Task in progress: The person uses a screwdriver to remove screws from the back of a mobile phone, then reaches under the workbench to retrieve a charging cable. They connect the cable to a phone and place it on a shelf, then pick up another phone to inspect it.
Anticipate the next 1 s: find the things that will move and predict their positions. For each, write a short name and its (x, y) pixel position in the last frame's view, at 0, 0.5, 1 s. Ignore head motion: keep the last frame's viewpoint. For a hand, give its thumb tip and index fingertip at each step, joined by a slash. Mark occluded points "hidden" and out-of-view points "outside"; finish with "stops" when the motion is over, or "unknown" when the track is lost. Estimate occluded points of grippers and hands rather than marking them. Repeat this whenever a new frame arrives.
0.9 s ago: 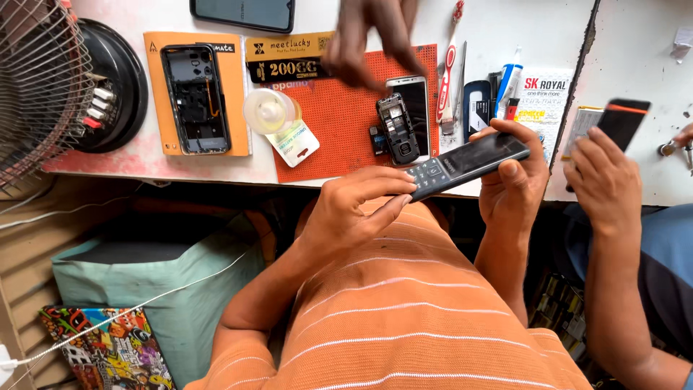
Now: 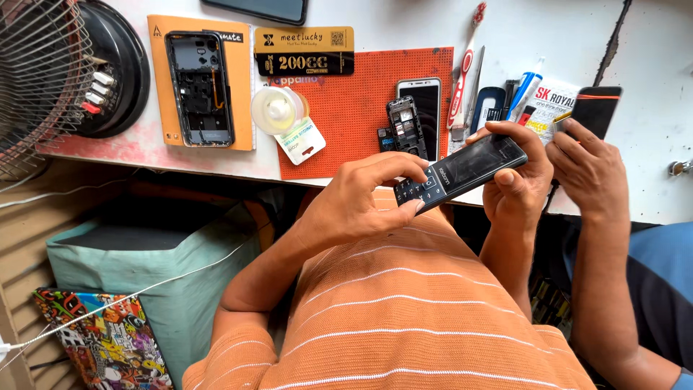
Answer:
right hand: (503, 177)/(494, 124) (496, 175)/(480, 131) (485, 179)/(476, 131)

